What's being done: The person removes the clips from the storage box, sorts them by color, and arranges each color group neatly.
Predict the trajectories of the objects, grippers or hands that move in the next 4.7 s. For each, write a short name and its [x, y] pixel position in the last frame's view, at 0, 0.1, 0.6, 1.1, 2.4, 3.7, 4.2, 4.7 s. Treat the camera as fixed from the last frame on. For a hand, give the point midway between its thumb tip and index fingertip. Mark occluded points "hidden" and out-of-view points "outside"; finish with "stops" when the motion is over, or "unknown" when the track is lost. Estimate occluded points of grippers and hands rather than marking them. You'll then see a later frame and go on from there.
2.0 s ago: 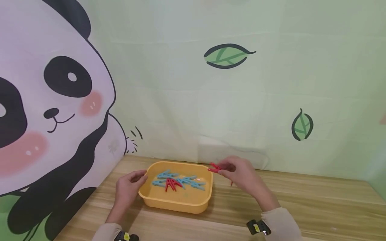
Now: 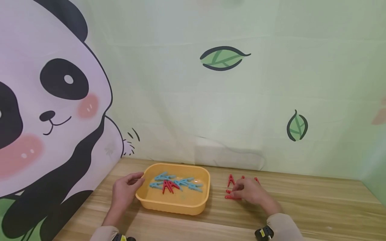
right hand: [226, 188] [226, 188] [228, 187] [226, 187] [225, 179] [174, 177] [171, 180] [171, 182]

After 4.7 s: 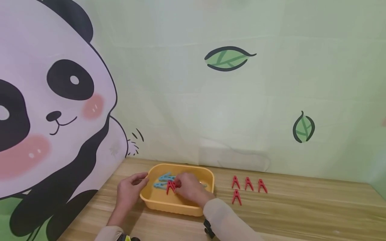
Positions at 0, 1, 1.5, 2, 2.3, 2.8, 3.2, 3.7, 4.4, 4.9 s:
red clothespin: [174, 185] [174, 187] [180, 180] [194, 178] [205, 178] [226, 183] [238, 185] [248, 189] [252, 195] [251, 196]
right hand: [174, 183] [175, 184] [179, 178] [191, 176] [202, 177] [221, 180] [232, 183] [242, 187] [245, 192] [245, 192]

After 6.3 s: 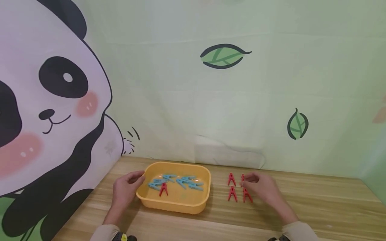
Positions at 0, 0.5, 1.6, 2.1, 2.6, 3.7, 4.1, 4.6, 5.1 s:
red clothespin: [163, 189] [163, 189] [163, 189] [163, 189] [165, 190] [173, 183] [191, 179] [217, 178] [238, 180]
right hand: [236, 177] [205, 171] [169, 180] [165, 185] [170, 184] [173, 182] [188, 178] [212, 176] [232, 178]

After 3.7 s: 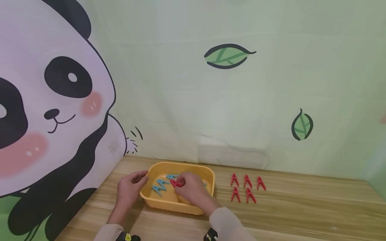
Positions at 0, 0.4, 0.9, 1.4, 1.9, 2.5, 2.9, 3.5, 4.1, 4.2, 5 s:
red clothespin: [176, 183] [194, 179] [220, 179] [241, 181] [254, 185] [260, 191] [262, 195] [263, 195] stops
right hand: [176, 182] [191, 178] [215, 177] [235, 179] [247, 182] [254, 188] [255, 191] [256, 190] [255, 190] [256, 189] [226, 170]

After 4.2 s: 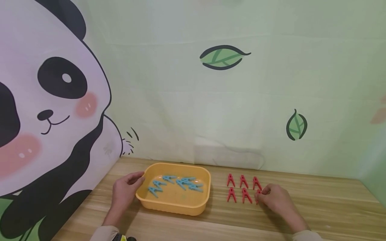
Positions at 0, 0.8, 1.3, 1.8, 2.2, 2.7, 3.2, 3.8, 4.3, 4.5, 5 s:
blue clothespin: [195, 187] [195, 187] [195, 187] [195, 187] [195, 187] [191, 189] [192, 190] [189, 184] [197, 178] [204, 177] [228, 188]
right hand: [251, 189] [222, 170] [199, 170] [190, 176] [188, 181] [190, 182] [191, 185] [187, 180] [194, 174] [201, 174] [222, 184]

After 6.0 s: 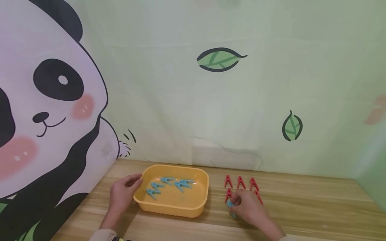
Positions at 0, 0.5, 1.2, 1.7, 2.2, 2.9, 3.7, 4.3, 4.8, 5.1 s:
right hand: [225, 200] [226, 202] [225, 202] [226, 198] [212, 182] [185, 180] [177, 179] [177, 181] [176, 182] [175, 177]

